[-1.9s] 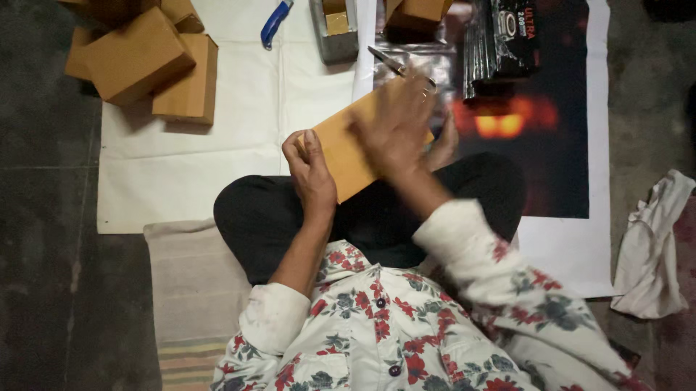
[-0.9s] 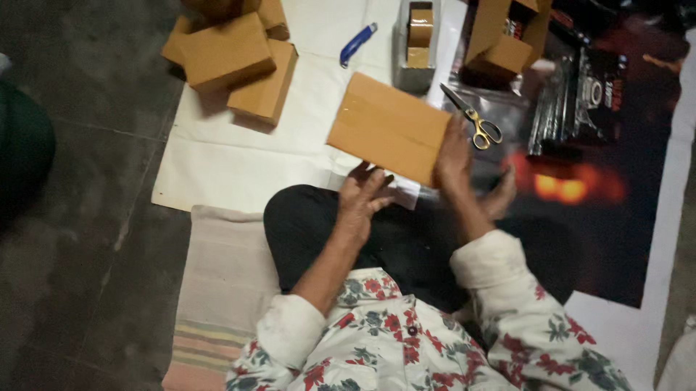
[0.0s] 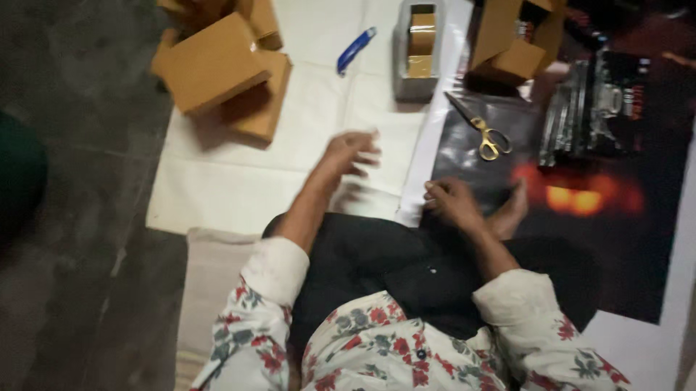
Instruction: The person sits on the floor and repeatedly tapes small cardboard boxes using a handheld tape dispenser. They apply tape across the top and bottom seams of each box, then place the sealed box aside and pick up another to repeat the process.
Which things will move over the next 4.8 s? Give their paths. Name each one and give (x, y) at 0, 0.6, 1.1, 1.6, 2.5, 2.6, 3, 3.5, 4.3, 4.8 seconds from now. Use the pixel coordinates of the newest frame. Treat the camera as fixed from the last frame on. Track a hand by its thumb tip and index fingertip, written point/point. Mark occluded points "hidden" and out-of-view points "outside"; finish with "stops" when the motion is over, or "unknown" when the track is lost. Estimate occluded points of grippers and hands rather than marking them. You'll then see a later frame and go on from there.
sealed brown cardboard box: (214, 63) (209, 169) stops
brown cardboard box with flaps: (517, 38) (517, 38) outside (417, 75) (377, 121) (381, 121) (383, 117) (383, 119) (386, 126) (374, 104)
left hand: (369, 132)/(372, 136) (371, 143)/(361, 139) (379, 136)/(368, 135) (352, 118)/(376, 133) (382, 130)/(359, 123) (392, 137)/(357, 119) (391, 136)/(371, 130) (389, 139)/(376, 140) (395, 140)/(389, 137) (393, 118)/(383, 118)
right hand: (428, 185)/(427, 189) (539, 50)/(561, 48) (565, 44)/(580, 52) (498, 159)/(503, 146) (416, 134)/(424, 126) (397, 156)/(423, 125) (398, 136)/(407, 124) (396, 137)/(394, 137) (399, 131)/(396, 129) (428, 91)/(435, 92)

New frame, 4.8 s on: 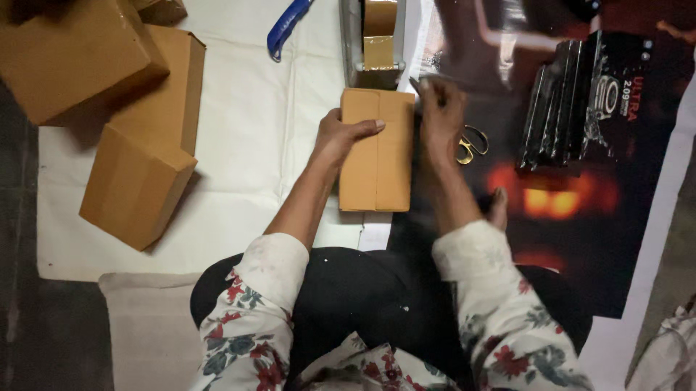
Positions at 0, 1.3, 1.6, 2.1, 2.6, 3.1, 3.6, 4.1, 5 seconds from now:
brown cardboard box with flaps: (376, 150) (385, 168) (379, 167) (379, 166) (378, 165) (379, 164) (379, 163) (385, 162) (386, 161)
left hand: (382, 121)/(367, 113) (385, 137)/(368, 123) (383, 138)/(364, 121) (383, 141)/(360, 122) (382, 140)/(358, 122) (382, 140)/(359, 121) (384, 139)/(359, 120) stops
right hand: (423, 83)/(429, 81) (396, 96)/(410, 93) (391, 109)/(412, 107) (391, 111)/(411, 108) (391, 112)/(411, 109) (390, 111)/(410, 108) (389, 109)/(413, 105) (384, 116)/(395, 102) (390, 124)/(387, 117)

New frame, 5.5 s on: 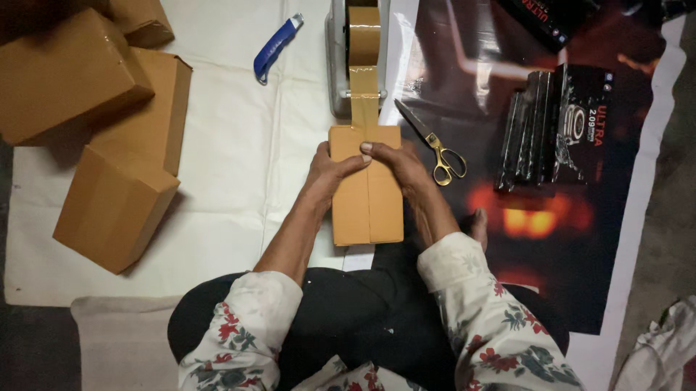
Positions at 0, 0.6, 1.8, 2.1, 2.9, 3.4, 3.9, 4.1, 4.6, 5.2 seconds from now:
brown cardboard box with flaps: (367, 186) (366, 186) (364, 180) (361, 175) (353, 179) (349, 175) (356, 172) (360, 163) (366, 180) (367, 180)
grey tape dispenser with brown tape: (358, 56) (358, 56) (365, 51) (355, 50) (355, 50) (355, 50) (355, 50) (355, 50) (356, 63) (346, 33)
left hand: (367, 159)/(362, 148) (365, 159)/(361, 146) (301, 72)/(362, 98) (361, 142)/(350, 120) (366, 159)/(339, 136) (361, 159)/(336, 134) (364, 162)/(341, 129) (363, 154)/(342, 120) (285, 102)/(356, 127) (328, 121)/(354, 114)
right hand: (369, 147)/(366, 144) (368, 147)/(364, 145) (366, 149)/(362, 137) (369, 156)/(376, 132) (405, 114)/(376, 133) (352, 128)/(356, 138) (378, 88)/(363, 123) (369, 181)/(377, 127) (372, 177)/(371, 146) (373, 185)/(386, 147)

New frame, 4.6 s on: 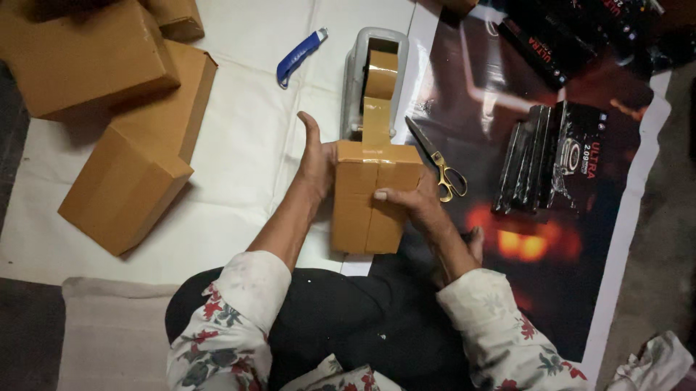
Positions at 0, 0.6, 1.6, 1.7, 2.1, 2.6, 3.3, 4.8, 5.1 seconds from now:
brown cardboard box with flaps: (373, 195) (374, 196) (372, 168) (371, 170) (371, 168) (372, 177) (379, 193) (364, 186) (358, 191)
grey tape dispenser with brown tape: (374, 85) (382, 55) (382, 55) (382, 55) (382, 55) (382, 55) (384, 67) (367, 89) (367, 89)
left hand: (300, 114)/(365, 145) (344, 135)/(365, 132) (369, 193)/(354, 144) (364, 194)/(354, 142) (357, 197)/(354, 147) (329, 198)/(360, 149) (373, 121)/(375, 129) (355, 157)/(339, 138) (354, 155)/(343, 134)
right hand: (380, 193)/(380, 164) (380, 201)/(394, 165) (377, 196)/(391, 152) (374, 196)/(391, 152) (429, 164)/(399, 146) (402, 154)/(381, 161) (405, 160)/(384, 162) (393, 158)/(396, 141) (394, 151)/(394, 143)

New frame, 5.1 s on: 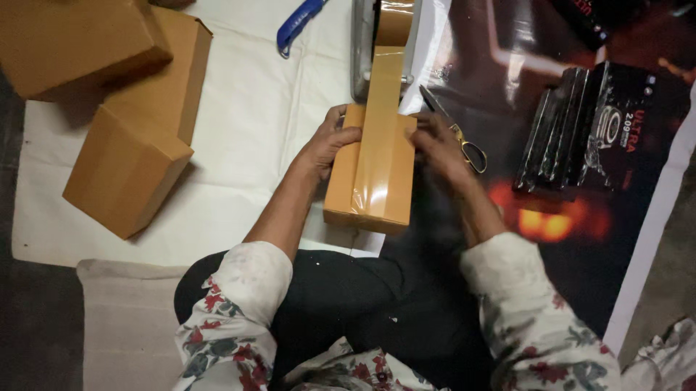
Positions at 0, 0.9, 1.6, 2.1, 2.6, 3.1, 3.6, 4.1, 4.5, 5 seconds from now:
brown cardboard box with flaps: (371, 168) (380, 164) (380, 164) (381, 163) (382, 161) (383, 161) (380, 161) (383, 163) (383, 162) (382, 173)
left hand: (367, 130)/(355, 106) (368, 127)/(354, 100) (349, 107)/(354, 101) (348, 108)/(354, 101) (345, 108)/(352, 99) (346, 107)/(354, 97) (355, 108)/(355, 98) (348, 107)/(357, 99) (349, 107)/(358, 98) (369, 110)/(360, 108)
right hand: (410, 125)/(410, 115) (418, 98)/(400, 100) (415, 98)/(396, 106) (417, 96)/(399, 102) (417, 95)/(401, 100) (417, 93)/(402, 100) (419, 93)/(400, 102) (420, 94)/(401, 103) (423, 94)/(402, 98) (381, 157)/(402, 109)

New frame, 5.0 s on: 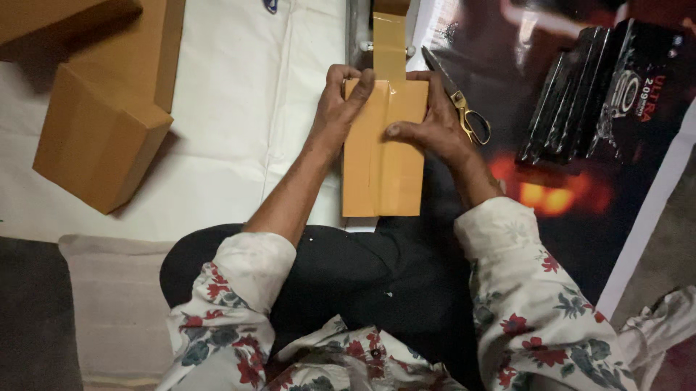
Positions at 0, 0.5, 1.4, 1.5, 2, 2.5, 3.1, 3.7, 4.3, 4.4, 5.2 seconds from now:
left hand: (372, 77)/(361, 76) (388, 90)/(370, 83) (378, 85)/(369, 89) (379, 83)/(369, 86) (377, 73)/(368, 92) (371, 73)/(365, 94) (381, 88)/(372, 94) (357, 72)/(378, 84) (354, 57)/(392, 85) (375, 64)/(390, 89) (390, 138)/(355, 110)
right hand: (384, 130)/(407, 77) (374, 209)/(434, 128) (389, 70)/(417, 55) (388, 129)/(431, 79) (375, 213)/(428, 136) (384, 219)/(423, 134) (384, 122)/(400, 106) (381, 103)/(381, 105) (381, 121)/(407, 103) (383, 122)/(411, 100) (404, 101)/(397, 114)

